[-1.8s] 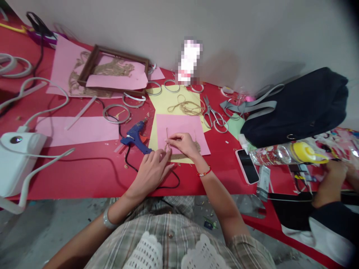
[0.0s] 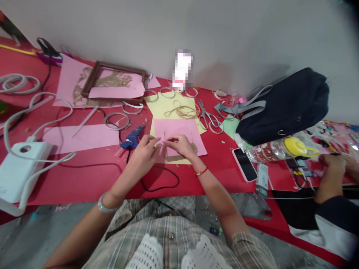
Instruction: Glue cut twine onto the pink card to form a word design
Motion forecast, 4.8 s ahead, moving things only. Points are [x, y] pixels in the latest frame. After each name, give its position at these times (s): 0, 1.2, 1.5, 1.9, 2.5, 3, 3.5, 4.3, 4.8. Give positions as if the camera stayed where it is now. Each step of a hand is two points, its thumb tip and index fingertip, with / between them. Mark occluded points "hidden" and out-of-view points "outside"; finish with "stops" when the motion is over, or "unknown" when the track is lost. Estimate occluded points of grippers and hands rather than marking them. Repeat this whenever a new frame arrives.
silver scissors: [207, 117] [217, 110] [207, 140] [192, 152] [187, 153] [188, 154] [184, 151] [180, 148] [182, 148]
left hand: [160, 147]/[163, 140] [170, 141]/[167, 139] [171, 142]/[169, 143] [167, 143]/[168, 143] [163, 141]/[166, 140] [164, 143]/[166, 143] [159, 140]/[162, 141] [158, 138]/[161, 141] [158, 136]/[160, 139]
right hand: [163, 141]/[164, 143] [211, 116]/[219, 118] [205, 147]/[216, 146] [197, 162]/[203, 156] [190, 163]/[195, 155] [191, 162]/[196, 155] [190, 158]/[192, 151] [181, 152]/[187, 151] [182, 148]/[188, 154]

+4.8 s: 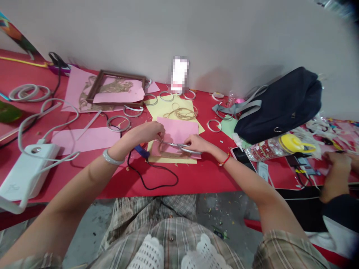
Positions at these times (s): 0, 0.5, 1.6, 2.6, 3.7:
silver scissors: [181, 147] [180, 147] [178, 145] [183, 151] [203, 121]
left hand: [158, 137]/[160, 140] [158, 135]/[160, 139] [157, 130]/[160, 133] [103, 125]/[101, 125] [186, 104]/[186, 87]
right hand: [180, 148]/[187, 153] [177, 154]/[187, 152] [177, 152]/[187, 151] [188, 156]/[192, 155] [200, 125]/[203, 132]

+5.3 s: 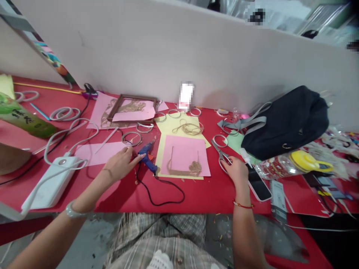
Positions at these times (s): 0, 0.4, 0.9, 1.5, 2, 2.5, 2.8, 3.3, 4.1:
blue hot glue gun: [146, 155] [146, 155] [164, 153] [204, 179] [209, 170] [220, 134] [220, 134] [232, 131] [233, 133]
left hand: [143, 156]/[136, 157] [115, 146]/[117, 150] [123, 149]/[123, 147] [142, 144]/[141, 141] [138, 140]/[137, 142] [173, 152]/[176, 145] [181, 127]/[180, 127] [187, 115]/[187, 112] [188, 109]/[187, 110]
right hand: [223, 161]/[227, 160] [149, 165]/[159, 157] [163, 156]/[164, 155] [207, 181]/[195, 186] [208, 174]/[199, 177] [216, 139]/[207, 144] [217, 140]/[207, 145] [229, 139]/[217, 142] [232, 139]/[219, 144]

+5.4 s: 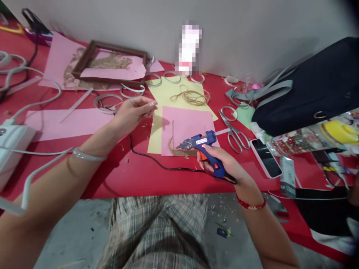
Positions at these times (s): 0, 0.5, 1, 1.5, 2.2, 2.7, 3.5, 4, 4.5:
blue hot glue gun: [202, 146] [192, 146] [193, 148] [195, 148] [196, 147] [193, 148] [235, 164] [147, 165] [124, 130]
short piece of twine: [154, 109] [169, 124] [169, 126] [170, 126] [170, 127] [170, 127] [165, 117] [169, 123] [174, 132]
left hand: [159, 104]/[154, 108] [172, 123]/[166, 124] [174, 127]/[167, 127] [173, 128]/[167, 127] [174, 128]/[167, 128] [173, 128]/[167, 128] [169, 115]/[163, 117] unknown
right hand: [202, 144]/[199, 162] [196, 146]/[197, 162] [197, 147]/[200, 164] [198, 147]/[204, 166] [198, 148]/[204, 166] [196, 149]/[204, 168] [233, 183]/[218, 176] [140, 177]/[154, 165] [193, 143]/[189, 145]

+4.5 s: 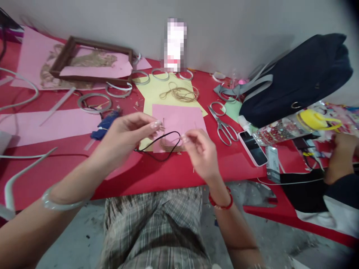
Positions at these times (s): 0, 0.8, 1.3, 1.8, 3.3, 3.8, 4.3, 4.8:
short piece of twine: [162, 128] hidden hidden [168, 147] [170, 147] [170, 147] [170, 147] [173, 148]
left hand: [166, 128]/[159, 130] [182, 148]/[184, 137] [173, 182]/[167, 191] [164, 162]/[164, 144] [166, 163]/[165, 143] [168, 163]/[167, 149] [168, 163]/[166, 149] [165, 160]/[165, 145]

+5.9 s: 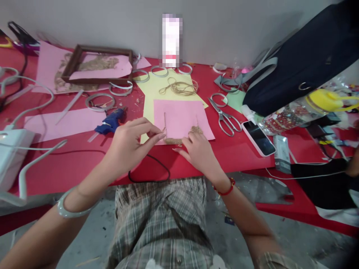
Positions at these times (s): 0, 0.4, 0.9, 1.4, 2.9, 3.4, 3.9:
pink card with twine design: [182, 121] [182, 121] [182, 121] [181, 124] [240, 63] [197, 29] [196, 21]
left hand: [163, 134]/[161, 139] [149, 138]/[150, 143] unknown
right hand: [175, 149]/[182, 148] [194, 149]/[197, 159] [264, 194]/[281, 210] [203, 121]/[209, 128] [258, 72]/[248, 79] [222, 34]/[213, 52] [226, 10]/[215, 24]

